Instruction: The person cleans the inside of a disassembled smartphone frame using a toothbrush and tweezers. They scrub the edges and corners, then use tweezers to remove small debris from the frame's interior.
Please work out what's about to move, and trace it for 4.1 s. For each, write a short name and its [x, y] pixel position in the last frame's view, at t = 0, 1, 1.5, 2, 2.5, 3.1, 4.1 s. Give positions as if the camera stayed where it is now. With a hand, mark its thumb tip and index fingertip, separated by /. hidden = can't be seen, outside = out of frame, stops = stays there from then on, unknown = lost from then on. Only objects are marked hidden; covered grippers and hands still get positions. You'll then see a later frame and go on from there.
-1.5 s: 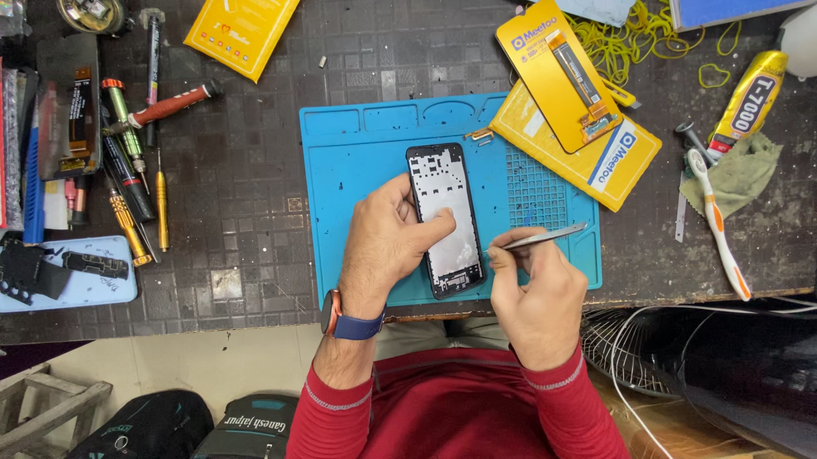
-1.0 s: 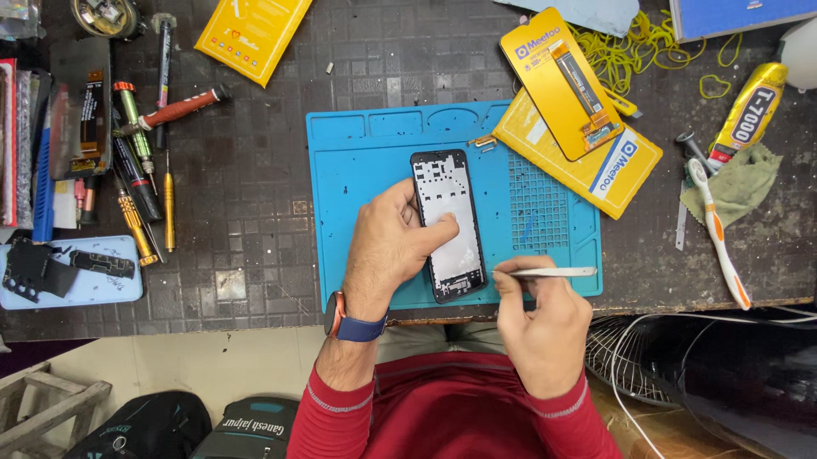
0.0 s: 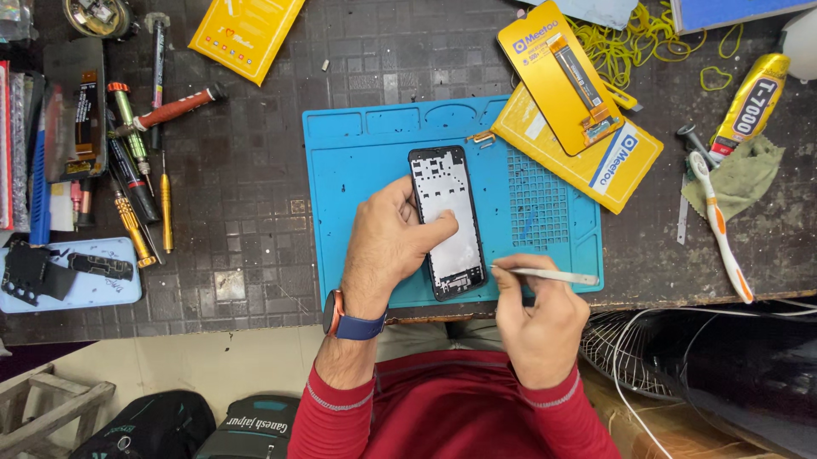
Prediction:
metal tweezers: [546, 273] [541, 273] [541, 279] [549, 302] [545, 289] [546, 287] [561, 289]
right hand: [500, 270]/[506, 264] [496, 259]/[501, 252] [496, 257]/[500, 250] [500, 288]/[505, 281] [500, 271]/[504, 264] [500, 274]/[503, 267] [505, 280]/[508, 273]

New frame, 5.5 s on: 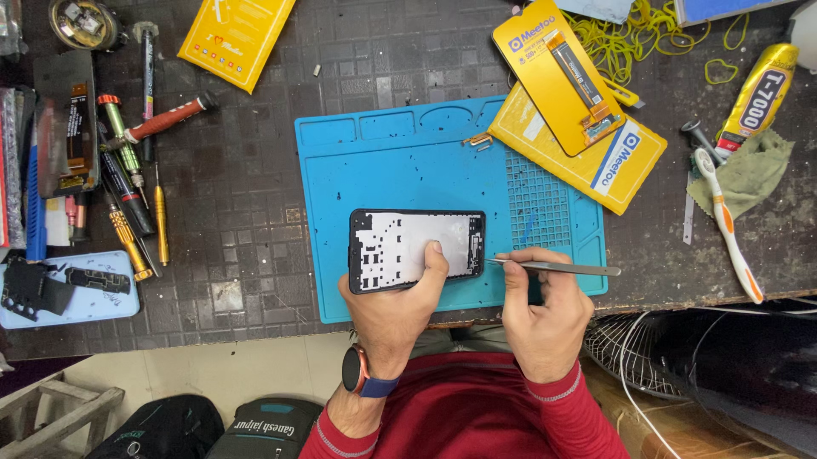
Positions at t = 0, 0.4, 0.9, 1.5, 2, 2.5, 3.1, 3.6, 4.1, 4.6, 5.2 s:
black smartphone frame with silver plate: [417, 250] [417, 248] [416, 244] [409, 227] [413, 231] [412, 234] [410, 234] [413, 233] [411, 232] [410, 226] [408, 226]
metal tweezers: [557, 266] [546, 259] [548, 249] [543, 207] [541, 232] [536, 244] [539, 255] [537, 265] [540, 251] [479, 281] [531, 217]
left hand: [436, 245]/[424, 242] [435, 245]/[425, 241] [435, 243]/[427, 241] [427, 233]/[421, 229] [431, 233]/[422, 232] [433, 234]/[420, 230] [431, 235]/[419, 234] [430, 234]/[418, 229] [429, 235]/[422, 233] [426, 230]/[418, 227] [425, 229]/[418, 227]
right hand: [510, 260]/[522, 254] [502, 247]/[509, 242] [504, 241]/[508, 234] [499, 209]/[505, 201] [499, 252]/[501, 246] [488, 262]/[489, 258] [487, 266]/[490, 260] [487, 269]/[492, 264] [488, 270]/[495, 262] [481, 284]/[481, 269] [506, 256]/[501, 256]

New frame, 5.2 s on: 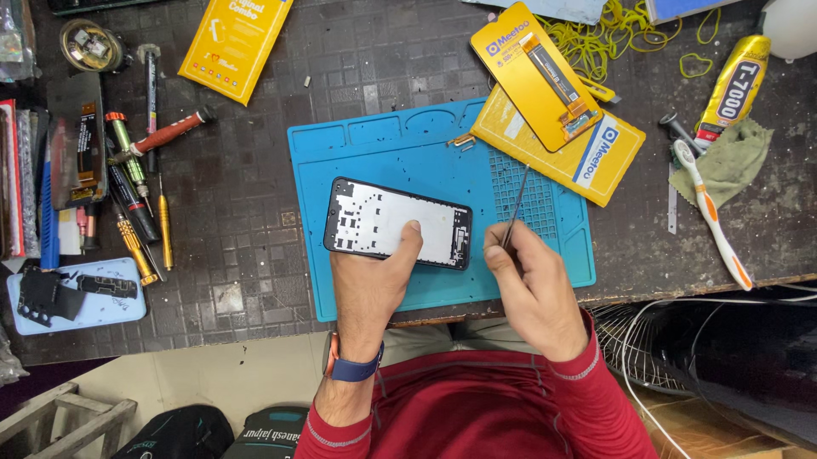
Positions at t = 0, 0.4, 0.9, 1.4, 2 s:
black smartphone frame with silver plate: [398, 224] [400, 224] [430, 250] [461, 268] [421, 233]
metal tweezers: [514, 212] [554, 237] [543, 194] [483, 155] [536, 187]
left hand: [415, 226]/[408, 226] [418, 225]/[411, 223] [447, 259]/[436, 252] [439, 290]/[396, 223] [423, 218]/[407, 228]
right hand: [493, 250]/[489, 250] [507, 253]/[497, 248] [536, 231]/[511, 236] [504, 198]/[498, 214] [510, 212]/[510, 189]

